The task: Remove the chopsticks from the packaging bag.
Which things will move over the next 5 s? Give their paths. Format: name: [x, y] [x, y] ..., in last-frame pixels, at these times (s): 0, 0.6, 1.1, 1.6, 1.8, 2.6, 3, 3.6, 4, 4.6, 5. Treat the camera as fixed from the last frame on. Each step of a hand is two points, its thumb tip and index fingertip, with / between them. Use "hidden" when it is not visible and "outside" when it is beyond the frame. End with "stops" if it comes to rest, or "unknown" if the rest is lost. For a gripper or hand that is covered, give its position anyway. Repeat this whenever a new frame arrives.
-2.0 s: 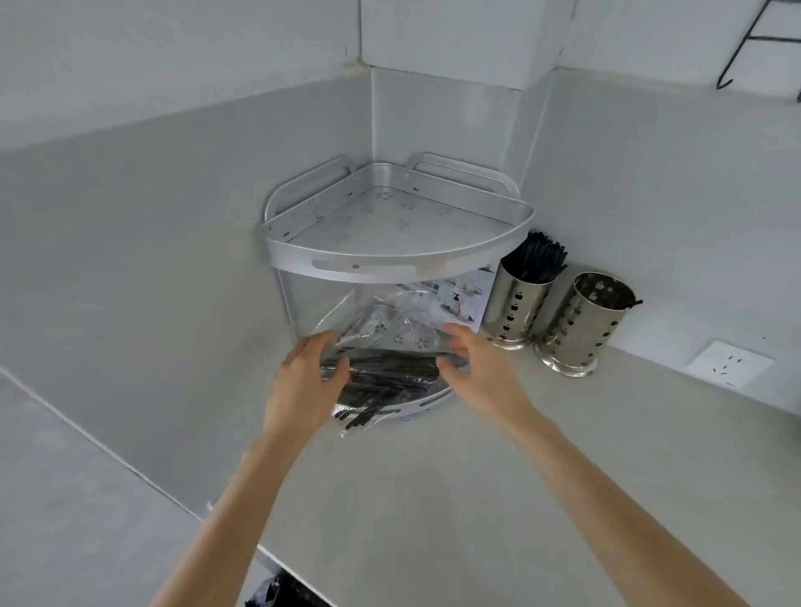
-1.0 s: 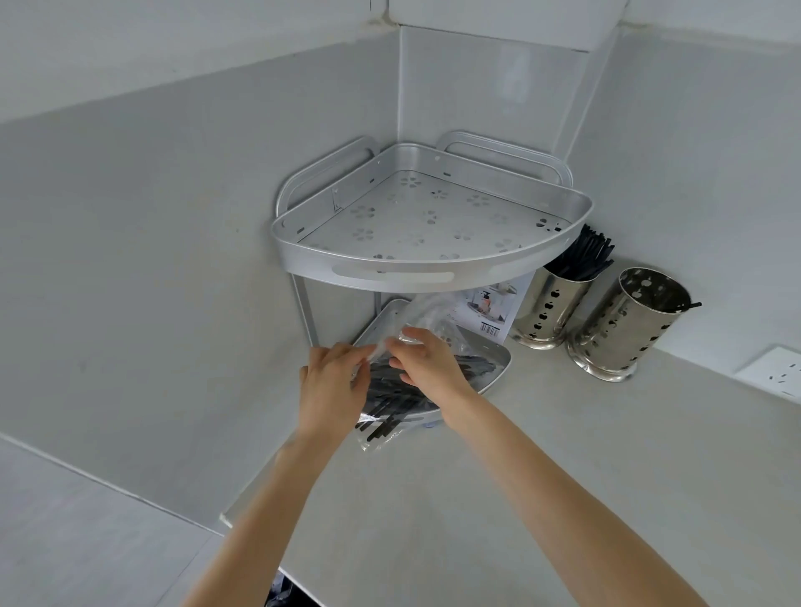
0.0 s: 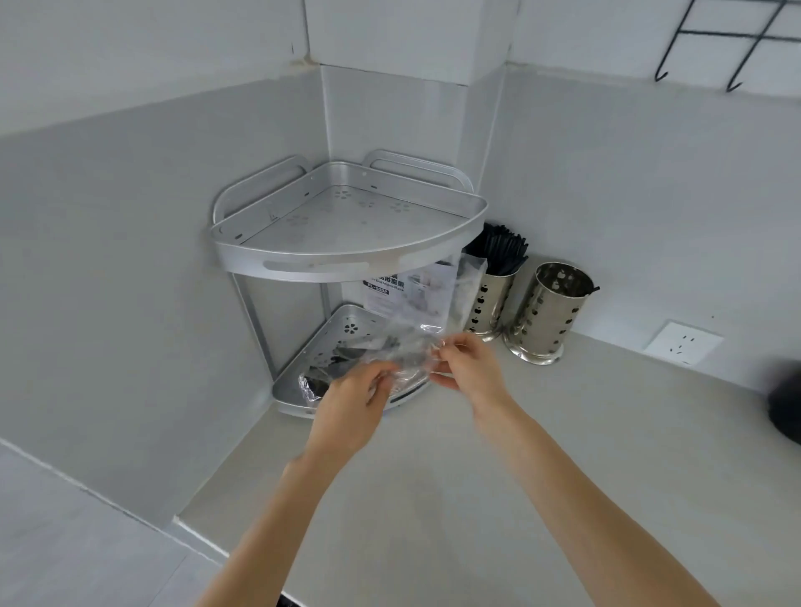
clear plastic packaging bag: [398, 342] [487, 362] [566, 356] [599, 354] [603, 349] [623, 364] [624, 367] [634, 364] [638, 349] [642, 352] [630, 354]
bunch of black chopsticks: [350, 373] [428, 396] [508, 394] [562, 400] [569, 399] [614, 418] [614, 418] [624, 416] [620, 414] [623, 418] [612, 419]
left hand: [387, 372]/[396, 361] [540, 387]/[539, 389] [634, 380]/[634, 380] [563, 267]/[526, 216] [577, 258]/[532, 211] [571, 287]/[578, 291] [569, 293]/[576, 289] [579, 270]/[586, 268] [565, 238]/[585, 247] [557, 242]/[583, 222] [581, 249]/[550, 195]
right hand: [439, 349]/[436, 346] [573, 334]/[560, 339] [635, 332]/[629, 320] [663, 312]/[658, 304] [671, 312]/[665, 306] [627, 342]/[645, 284] [673, 316]/[672, 292] [692, 287]/[678, 285] [743, 285]/[739, 277] outside [795, 286]/[784, 289]

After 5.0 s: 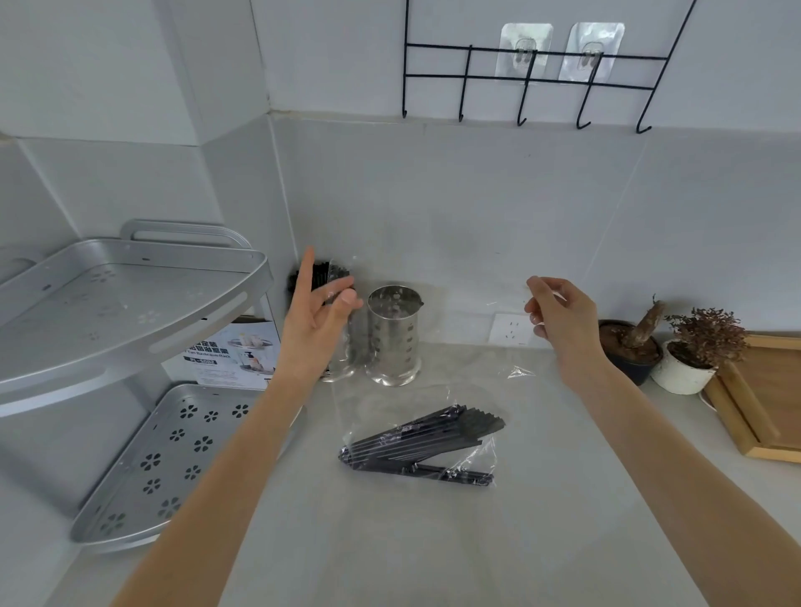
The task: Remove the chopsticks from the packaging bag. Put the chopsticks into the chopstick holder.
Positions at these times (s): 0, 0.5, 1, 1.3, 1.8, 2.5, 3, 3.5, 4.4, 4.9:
clear plastic packaging bag: [425, 375] [428, 373] [433, 380] [432, 388] [438, 377] [444, 341] [426, 312] [411, 294] [444, 276] [451, 262]
bunch of black chopsticks: [422, 444] [421, 435] [417, 438] [415, 447] [430, 440] [444, 409] [448, 393] [456, 369] [488, 321] [494, 305]
left hand: [351, 290]/[313, 241] [372, 356]/[353, 330] [377, 403]/[368, 379] [370, 406]/[379, 405] [383, 419]/[379, 405] [386, 390]/[401, 398] [412, 406]/[422, 383] [419, 387]/[428, 369] [476, 364]/[464, 321] [485, 346]/[482, 312]
right hand: [532, 279]/[528, 282] [559, 283]/[530, 287] [481, 412]/[484, 394] [477, 422]/[475, 404] [490, 406]/[486, 404] [513, 353]/[508, 350] [517, 311]/[518, 295] [515, 369]/[498, 379] [568, 268]/[573, 274] [562, 239]/[556, 246]

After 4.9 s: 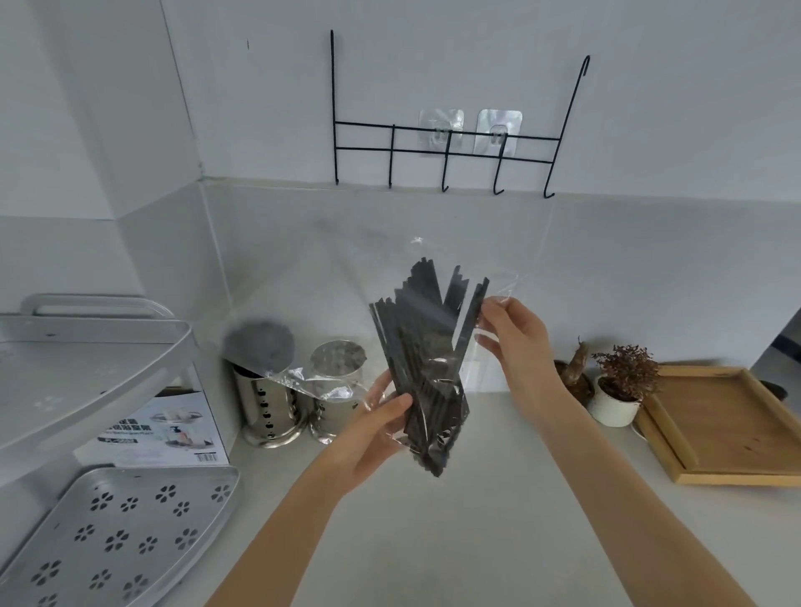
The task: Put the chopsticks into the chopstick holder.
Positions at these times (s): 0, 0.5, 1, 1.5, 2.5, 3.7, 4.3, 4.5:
clear plastic packaging bag: [382, 325] [383, 315] [385, 326] [386, 325] [396, 356] [402, 305] [390, 304] [385, 305]
bunch of black chopsticks: [425, 365] [411, 361] [413, 368] [407, 370] [416, 388] [416, 352] [394, 338] [390, 344]
left hand: [418, 408]/[418, 370] [409, 402]/[416, 374] [412, 399]/[413, 369] [401, 382]/[416, 368] [429, 394]/[430, 374] [433, 343]/[440, 347] [408, 334]/[413, 333] [406, 340]/[409, 337]
right hand: [482, 300]/[476, 308] [469, 301]/[475, 295] [440, 321]/[445, 318] [458, 305]/[441, 308] [426, 351]/[418, 344] [456, 347]/[436, 340] [503, 266]/[497, 283] [475, 216]/[473, 234]

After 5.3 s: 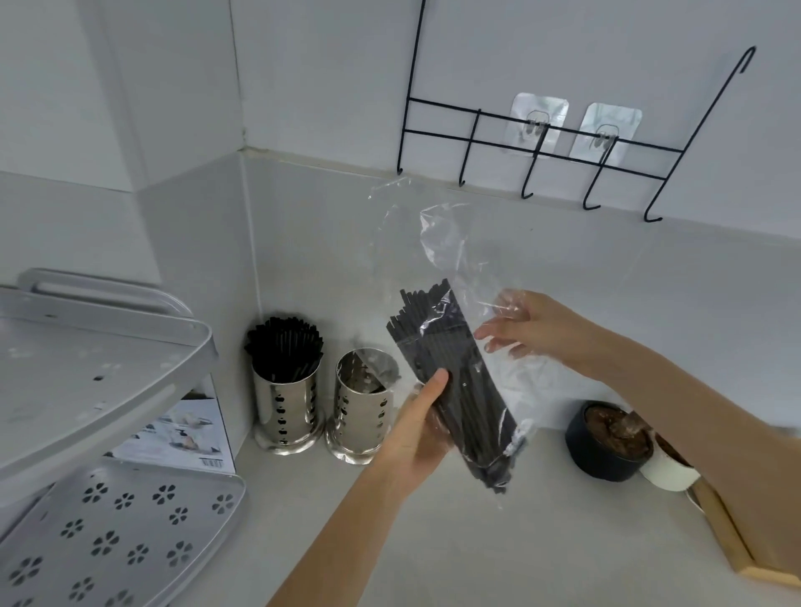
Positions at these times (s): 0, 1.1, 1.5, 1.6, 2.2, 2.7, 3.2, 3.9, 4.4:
clear plastic packaging bag: [451, 332] [450, 328] [448, 322] [445, 321] [454, 306] [444, 299] [445, 303] [433, 295] [419, 295]
bunch of black chopsticks: [456, 382] [480, 373] [469, 362] [466, 362] [469, 346] [450, 342] [443, 354] [415, 349] [397, 354]
left hand: [453, 373]/[476, 370] [437, 364]/[461, 366] [430, 351]/[460, 350] [433, 350]/[463, 349] [444, 343]/[472, 335] [432, 333]/[458, 319] [450, 338]/[478, 320] [425, 328]/[451, 318] [414, 324]/[437, 315]
right hand: [479, 329]/[486, 306] [457, 310]/[458, 300] [451, 293]/[449, 276] [453, 289]/[450, 273] [446, 270]/[450, 259] [439, 262]/[443, 250] [450, 264]/[447, 249] [425, 253]/[424, 239] [413, 254]/[412, 233]

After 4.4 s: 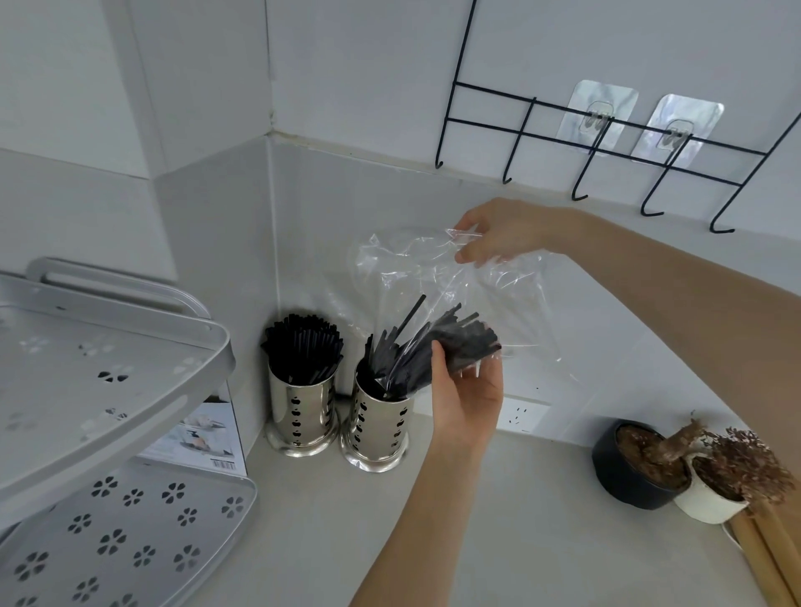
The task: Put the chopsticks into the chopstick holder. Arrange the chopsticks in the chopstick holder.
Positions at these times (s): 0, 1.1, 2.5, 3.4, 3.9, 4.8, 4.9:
clear plastic packaging bag: [453, 303] [431, 293] [391, 253] [397, 223] [435, 264] [368, 542] [366, 545]
bunch of black chopsticks: [423, 363] [405, 362] [392, 379] stops
left hand: [446, 335]/[472, 327] [432, 330]/[457, 316] [344, 241]/[336, 228] [347, 210]/[327, 190] [367, 249]/[359, 252] [265, 531]/[278, 562] [257, 547]/[273, 572]
right hand: [449, 258]/[448, 234] [458, 361]/[449, 334] [450, 257]/[447, 251] [475, 222]/[471, 210] [551, 254]/[548, 256] [500, 556]/[501, 570] [505, 571]/[498, 582]

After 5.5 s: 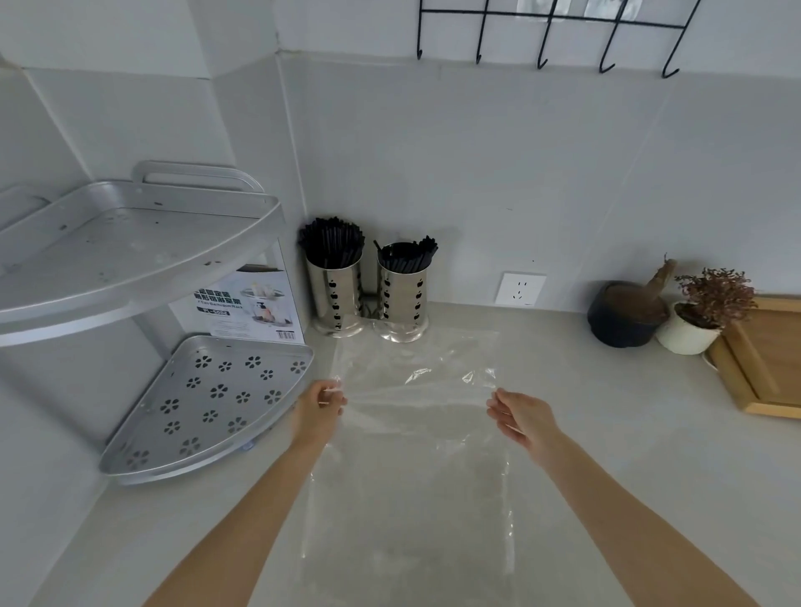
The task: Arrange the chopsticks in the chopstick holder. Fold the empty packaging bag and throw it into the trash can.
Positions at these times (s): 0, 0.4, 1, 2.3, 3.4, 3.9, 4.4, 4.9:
clear plastic packaging bag: [411, 463] [416, 474] [416, 474] [416, 474] [416, 474] [418, 491] [412, 439] [412, 405]
left hand: [340, 390]/[341, 385] [346, 403]/[331, 380] [378, 285]/[365, 269] [397, 259]/[390, 232] [356, 408]/[332, 388] [337, 431]/[337, 437] [329, 369]/[334, 370] [323, 314]/[325, 316]
right hand: [496, 394]/[491, 395] [480, 400]/[491, 392] [438, 284]/[451, 269] [414, 259]/[408, 241] [479, 403]/[502, 389] [496, 447]/[496, 456] [495, 389]/[492, 391] [515, 338]/[508, 338]

